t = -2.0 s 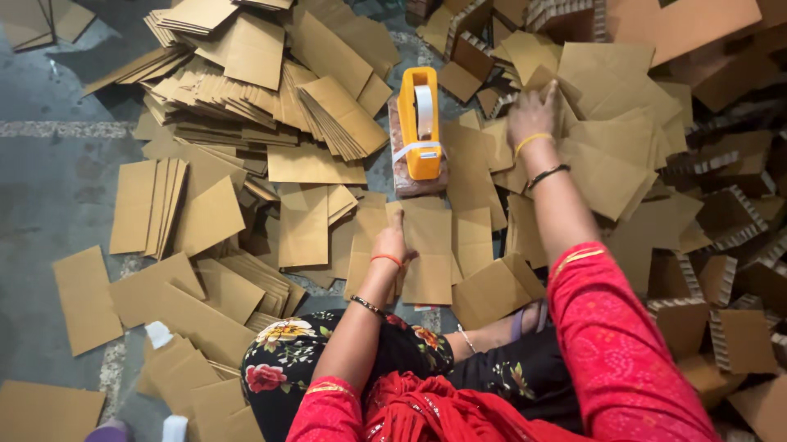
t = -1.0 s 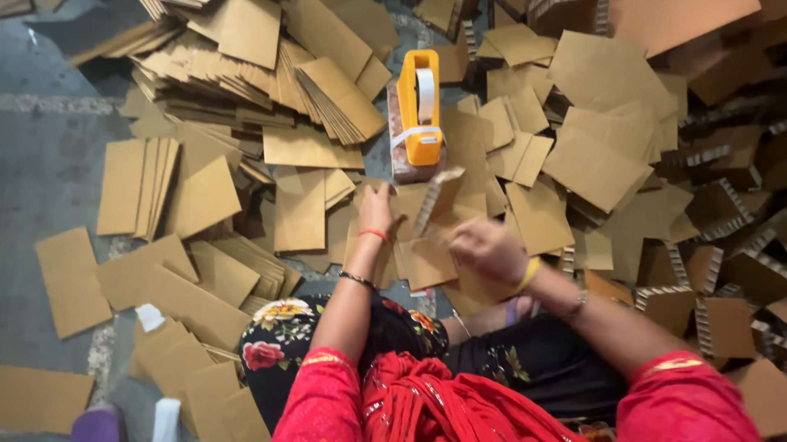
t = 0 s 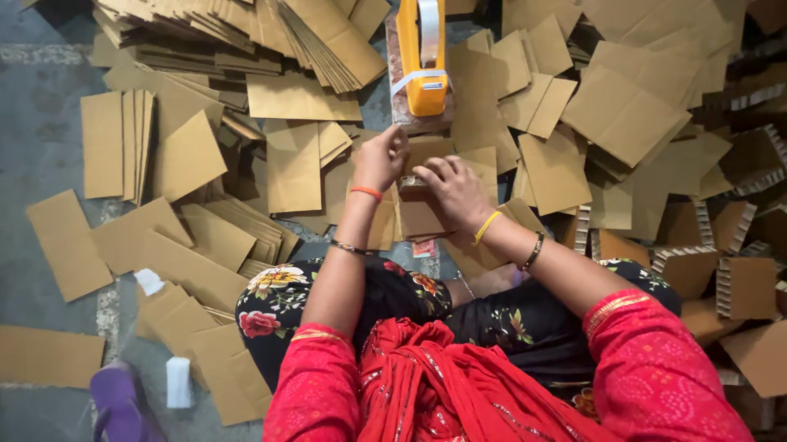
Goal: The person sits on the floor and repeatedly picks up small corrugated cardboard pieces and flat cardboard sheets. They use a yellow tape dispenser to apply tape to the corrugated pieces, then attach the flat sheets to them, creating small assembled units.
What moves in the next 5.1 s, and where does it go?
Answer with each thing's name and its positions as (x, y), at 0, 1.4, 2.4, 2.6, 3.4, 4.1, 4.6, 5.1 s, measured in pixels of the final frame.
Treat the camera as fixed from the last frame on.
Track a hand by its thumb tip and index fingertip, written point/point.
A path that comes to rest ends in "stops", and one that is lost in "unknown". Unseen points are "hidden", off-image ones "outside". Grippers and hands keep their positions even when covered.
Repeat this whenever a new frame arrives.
corrugated cardboard corner piece: (421, 206) (427, 194) (427, 171) (427, 168) (436, 167) (413, 115) (423, 156) (426, 157)
creased tan cardboard sheet: (425, 157) (421, 162) (428, 152) (430, 152) (437, 154) (397, 118) (423, 142) (426, 144)
left hand: (409, 153)/(403, 141) (415, 184)/(424, 165) (405, 152)/(414, 136) (410, 152)/(416, 135) (419, 156)/(427, 141) (410, 141)/(389, 133) (418, 155)/(415, 126) (415, 143)/(425, 125)
right hand: (434, 192)/(418, 167) (431, 193)/(446, 161) (429, 104)/(443, 121) (433, 162)/(441, 179) (437, 129)/(436, 130) (427, 145)/(444, 99) (430, 146)/(433, 123) (445, 124)/(447, 138)

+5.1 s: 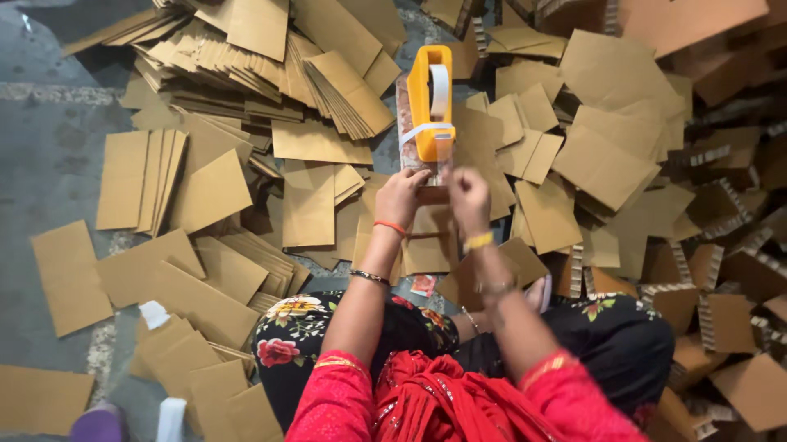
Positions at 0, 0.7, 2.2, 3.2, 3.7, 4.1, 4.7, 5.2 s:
corrugated cardboard corner piece: (430, 204) (436, 206) (435, 189) (436, 180) (444, 180) (478, 197) hidden hidden
creased tan cardboard sheet: (430, 192) (437, 195) (434, 199) (437, 190) (444, 191) (476, 176) hidden hidden
corrugated cardboard corner piece: (596, 275) (596, 275) (596, 275) (596, 275) (596, 275) (596, 275) (596, 275) (570, 269)
left hand: (420, 191)/(429, 175) (423, 192)/(433, 178) (409, 201)/(419, 166) (417, 196)/(418, 159) (419, 192)/(433, 161) (455, 216)/(467, 190) (416, 241)/(413, 222) (412, 249)/(410, 233)
right hand: (446, 174)/(449, 186) (430, 158)/(429, 157) (436, 124)/(441, 127) (439, 163)/(442, 161) (445, 166)/(442, 166) (480, 175)/(473, 177) (535, 50)/(521, 41) (558, 265)/(581, 258)

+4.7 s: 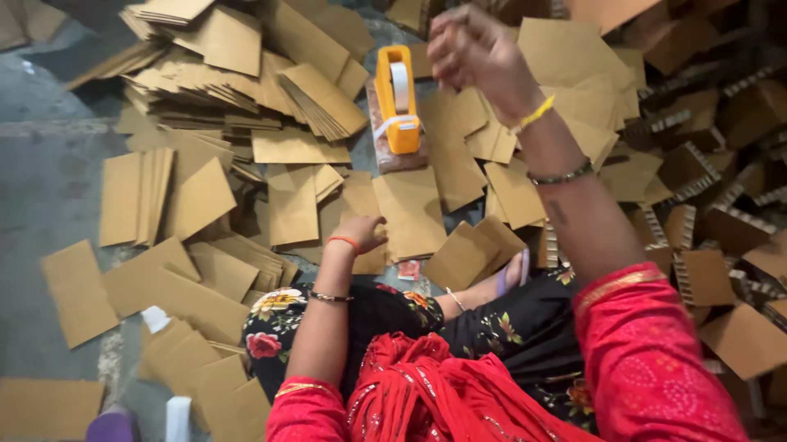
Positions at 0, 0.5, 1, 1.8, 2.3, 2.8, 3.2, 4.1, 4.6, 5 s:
corrugated cardboard corner piece: (552, 246) (530, 257) (588, 229) (405, 234) (403, 237) (405, 248) (404, 249) (401, 233) (397, 228) (401, 223)
creased tan cardboard sheet: (411, 212) (411, 212) (411, 212) (393, 191) (393, 191) (394, 193) (397, 195) (395, 179) (390, 186) (397, 201)
left hand: (385, 238)/(383, 221) (381, 246)/(380, 232) (393, 235)/(392, 228) (389, 227)/(388, 195) (390, 222)/(385, 195) (391, 207)/(381, 194) (389, 197)/(384, 194) (392, 199)/(385, 186) (394, 227)/(385, 204) (382, 218)/(391, 199)
right hand: (452, 46)/(441, 39) (521, 256)/(544, 249) (607, 212)/(619, 206) (412, 235)/(407, 209) (418, 227)/(409, 213) (418, 238)/(407, 225) (419, 238)/(406, 226) (416, 225)/(403, 211) (403, 226)/(395, 186) (433, 247)/(430, 239)

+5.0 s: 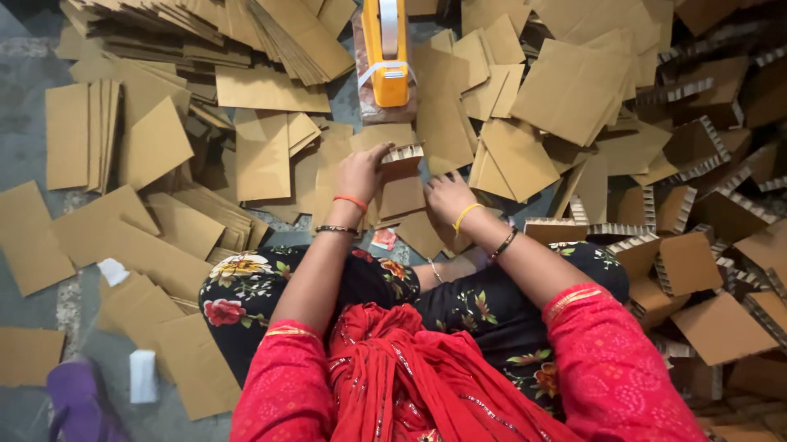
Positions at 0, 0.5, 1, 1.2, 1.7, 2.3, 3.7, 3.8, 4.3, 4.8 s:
corrugated cardboard corner piece: (401, 178) (398, 157) (404, 159) (404, 167) (399, 144) (410, 160) (404, 135) (406, 129) (407, 131) (420, 146)
creased tan cardboard sheet: (398, 163) (395, 149) (399, 151) (401, 158) (399, 135) (409, 150) (404, 125) (406, 119) (407, 121) (417, 134)
small square brown cardboard sheet: (424, 231) (405, 187) (398, 185) (397, 171) (405, 152) (419, 164) (364, 142) (367, 135) (372, 142) (396, 172)
left hand: (380, 167)/(391, 146) (387, 162)/(392, 145) (383, 166)/(394, 150) (380, 183)/(393, 155) (397, 172)/(380, 135) (407, 186)/(406, 153) (389, 137)/(394, 114) (391, 138)/(394, 113) (395, 128)/(399, 109) (403, 141)/(418, 122)
right hand: (435, 201)/(432, 191) (429, 197)/(432, 166) (404, 198)/(425, 165) (396, 188)/(429, 160) (403, 173)/(410, 148) (402, 181)/(409, 128) (415, 135)/(418, 150) (414, 144)/(418, 159) (409, 112)/(418, 97) (432, 117)/(429, 111)

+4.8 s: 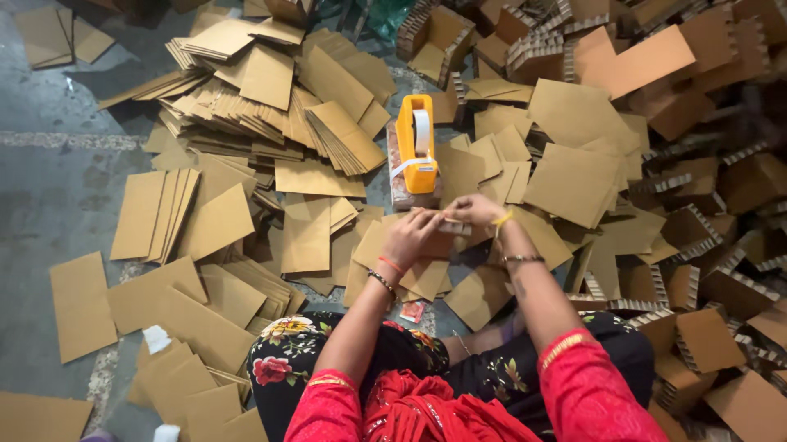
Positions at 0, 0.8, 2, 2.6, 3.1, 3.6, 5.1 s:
corrugated cardboard corner piece: (440, 236) (416, 194) (423, 215) (422, 215) (444, 235) (421, 218) (424, 219)
creased tan cardboard sheet: (438, 226) (400, 200) (422, 206) (422, 207) (443, 226) (421, 212) (424, 226)
small square brown cardboard sheet: (435, 243) (420, 191) hidden hidden hidden hidden hidden
left hand: (428, 231)/(440, 215) (400, 232)/(380, 215) (414, 225)/(413, 201) (409, 221)/(415, 200) (430, 237)/(442, 226) (413, 224)/(422, 187) (407, 223)/(412, 208)
right hand: (449, 214)/(446, 209) (427, 207)/(439, 188) (430, 229)/(431, 238) (421, 188)/(421, 187) (445, 217)/(442, 214) (420, 223)/(421, 202) (426, 230)/(440, 212)

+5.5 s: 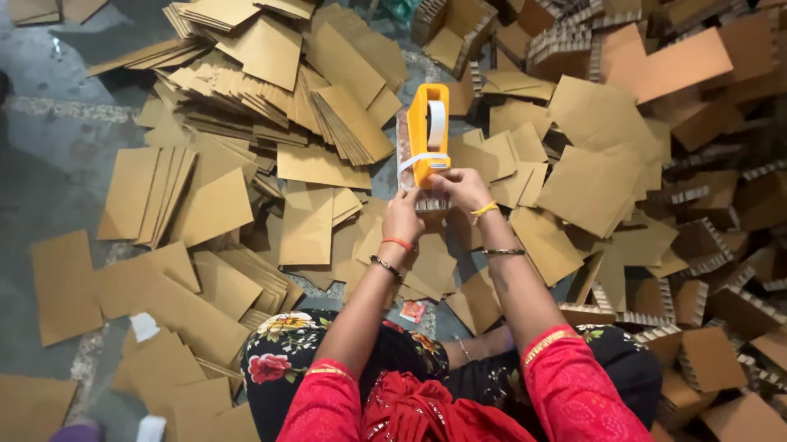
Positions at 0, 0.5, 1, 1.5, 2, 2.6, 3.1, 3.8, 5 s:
corrugated cardboard corner piece: (432, 206) (459, 229) hidden hidden hidden hidden hidden hidden hidden
creased tan cardboard sheet: (432, 216) (454, 237) hidden hidden hidden hidden hidden hidden hidden
corrugated cardboard corner piece: hidden hidden hidden hidden (714, 189) (766, 134) (433, 274) (433, 274) (436, 245)
creased tan cardboard sheet: (430, 264) (430, 264) (430, 264) (430, 264) (442, 242) (434, 253) (421, 235) (442, 251) (462, 217)
long tan cardboard sheet: (471, 157) (471, 157) (471, 157) (471, 157) (471, 157) (471, 157) (471, 157) (471, 157) (475, 207)
left hand: (417, 215)/(423, 191) (441, 231)/(455, 214) (420, 244)/(417, 232) (411, 241)/(392, 226) (412, 263)/(406, 245) (398, 248)/(392, 221) (398, 258)/(370, 232) (434, 254)/(436, 241) (416, 238)/(425, 215)
right hand: (434, 177)/(432, 181) (459, 205)/(454, 204) (456, 245)/(454, 242) (517, 138)/(517, 128) (670, 194)/(695, 186) (735, 174)/(757, 161) (443, 258)/(423, 251) (444, 254)/(436, 246) (479, 214)/(490, 200)

